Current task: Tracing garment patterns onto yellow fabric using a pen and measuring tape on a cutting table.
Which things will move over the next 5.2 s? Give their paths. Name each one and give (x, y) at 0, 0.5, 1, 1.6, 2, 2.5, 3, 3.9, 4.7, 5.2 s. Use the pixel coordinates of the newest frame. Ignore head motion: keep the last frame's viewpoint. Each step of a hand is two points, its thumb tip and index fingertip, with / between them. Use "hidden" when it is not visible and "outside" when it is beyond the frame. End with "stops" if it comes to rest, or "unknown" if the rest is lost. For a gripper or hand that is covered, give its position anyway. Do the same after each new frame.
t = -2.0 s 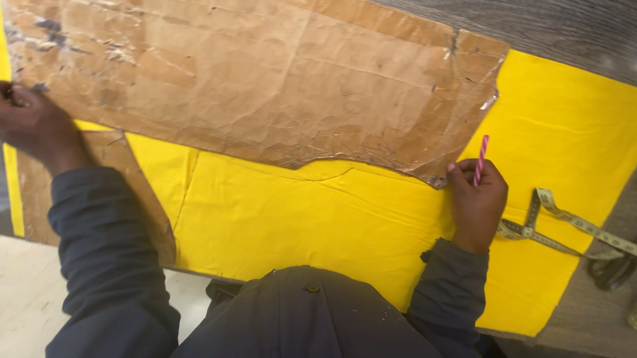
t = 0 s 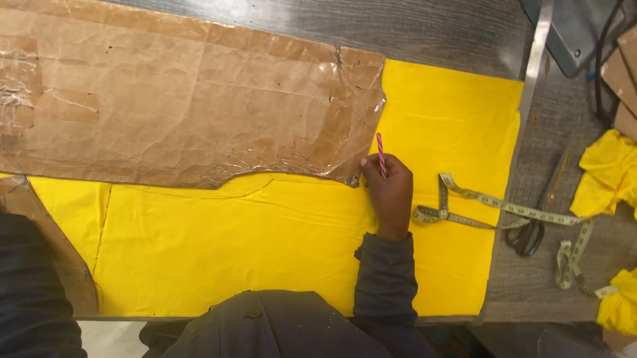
pink and white striped pen: (381, 156) (378, 158) (518, 124) (401, 20) (396, 15) (434, 7) (430, 7) (424, 11) (375, 31) (376, 21)
right hand: (367, 160)/(366, 162) (368, 160)/(366, 164) (507, 111)/(461, 121) (373, 13)/(369, 22) (370, 7)/(368, 13) outside/(404, 10) outside/(397, 12) (409, 3)/(390, 18) (344, 32)/(344, 29) (346, 20)/(345, 19)

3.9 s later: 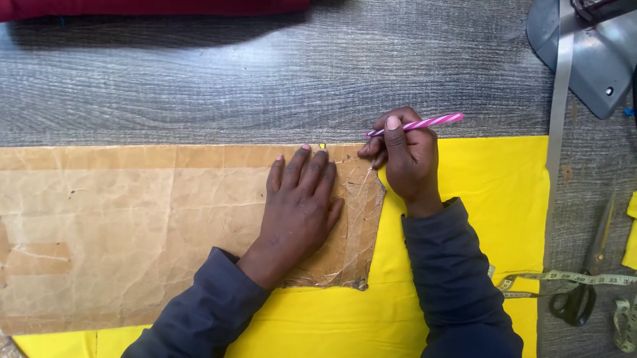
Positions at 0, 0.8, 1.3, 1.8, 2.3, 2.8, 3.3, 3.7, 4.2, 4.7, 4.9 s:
pink and white striped pen: (416, 125) (360, 151) (359, 143) (359, 145) (360, 147) (452, 118) (444, 149) (417, 159) (407, 164) (404, 139) (390, 133)
left hand: (339, 202)/(333, 168) (328, 198)/(328, 177) (327, 205)/(330, 177) (326, 202)/(329, 176) (325, 208)/(334, 175) (333, 209)/(348, 175) (351, 202)/(358, 173) (358, 214)/(384, 192) (360, 207)/(384, 185) (354, 212)/(373, 192) (353, 213)/(369, 193)
right hand: (396, 119)/(376, 131) (325, 152)/(324, 147) (325, 141)/(323, 138) (324, 144)/(323, 142) (323, 143)/(319, 140) (431, 113)/(420, 122) (411, 153)/(404, 160) (390, 164)/(386, 171) (377, 173)/(375, 175) (368, 156)/(372, 167) (364, 141)/(369, 151)

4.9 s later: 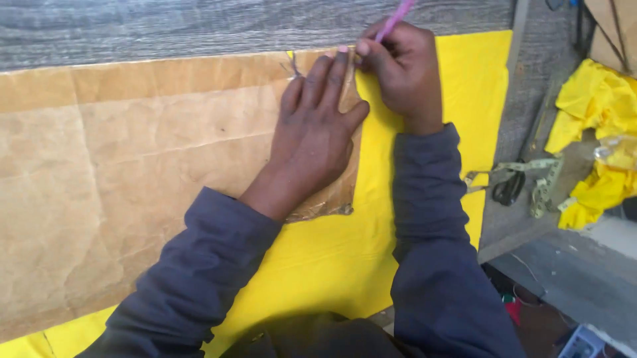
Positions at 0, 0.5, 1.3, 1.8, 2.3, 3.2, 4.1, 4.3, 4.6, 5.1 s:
pink and white striped pen: (389, 26) (416, 12) (422, 13) (412, 85) (420, 133) (398, 254) (396, 267) (400, 268) (397, 263) (404, 257)
left hand: (343, 135)/(359, 110) (349, 120)/(360, 85) (342, 120)/(353, 105) (346, 119)/(363, 115) (348, 168)/(369, 110) (353, 222)/(362, 143) (353, 245)/(352, 192) (335, 227)/(341, 202) (341, 240)/(345, 226) (333, 236)/(335, 221)
right hand: (358, 40)/(361, 54) (369, 20)/(365, 42) (374, 19)/(369, 38) (368, 71)/(362, 62) (384, 115)/(377, 108) (378, 240)/(368, 239) (385, 270)/(369, 265) (386, 271)/(369, 268) (381, 267)/(364, 259) (385, 261)/(367, 251)

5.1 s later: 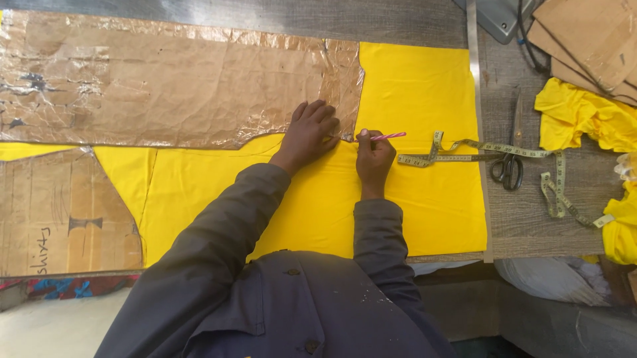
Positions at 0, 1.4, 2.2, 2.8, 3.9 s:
pink and white striped pen: (382, 137) (360, 138) (366, 144) (365, 142) (336, 148)
left hand: (338, 138)/(339, 125) (230, 137)/(229, 130) (183, 164)/(177, 148) (95, 242)/(92, 232) (71, 190)/(51, 163)
right hand: (365, 130)/(358, 137) (341, 130)/(340, 133) (355, 134)/(344, 134) (354, 130)/(345, 130) (323, 135)/(319, 133)

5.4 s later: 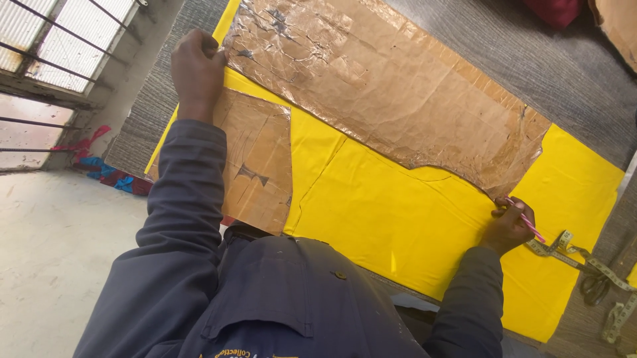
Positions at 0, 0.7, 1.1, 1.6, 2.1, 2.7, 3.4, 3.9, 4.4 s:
pink and white striped pen: (526, 220) (526, 222) (523, 219) (524, 221) (521, 219) (524, 221) (526, 220) (544, 238) (556, 240)
long taped cardboard bodice pattern: (378, 85) (366, 87) (371, 87) (370, 86) (379, 84) (382, 82) stops
left hand: (226, 53)/(217, 49) (232, 58)/(214, 54) (235, 56)/(219, 53) (233, 55)/(216, 54) (226, 50)/(218, 52) (223, 55)/(220, 52) (231, 61)/(229, 57) (224, 56)/(227, 53) (436, 184)/(448, 171)
right hand: (524, 202)/(510, 198) (524, 205)/(506, 200) (521, 207)/(509, 200) (524, 206)/(506, 202) (524, 204)/(506, 199) (523, 205)/(508, 200) (516, 207)/(515, 205) (542, 226)/(535, 217) (567, 234)/(546, 219)

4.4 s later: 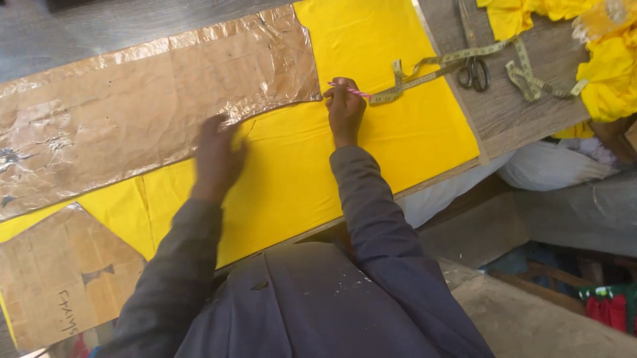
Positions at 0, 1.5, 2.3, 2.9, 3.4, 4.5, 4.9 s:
pink and white striped pen: (348, 89) (353, 86) (348, 90) (341, 100) (343, 101) (343, 102) (330, 101)
left hand: (243, 141)/(238, 124) (293, 126)/(295, 105) (198, 153)/(198, 147) (199, 159)/(198, 151) (199, 159)/(197, 151) (197, 160)/(194, 152) (191, 166)/(187, 155)
right hand: (342, 80)/(329, 83) (344, 80)/(332, 82) (337, 81)/(324, 84) (327, 89)/(317, 96) (328, 94)/(320, 94) (336, 91)/(319, 99) (325, 91)/(313, 117)

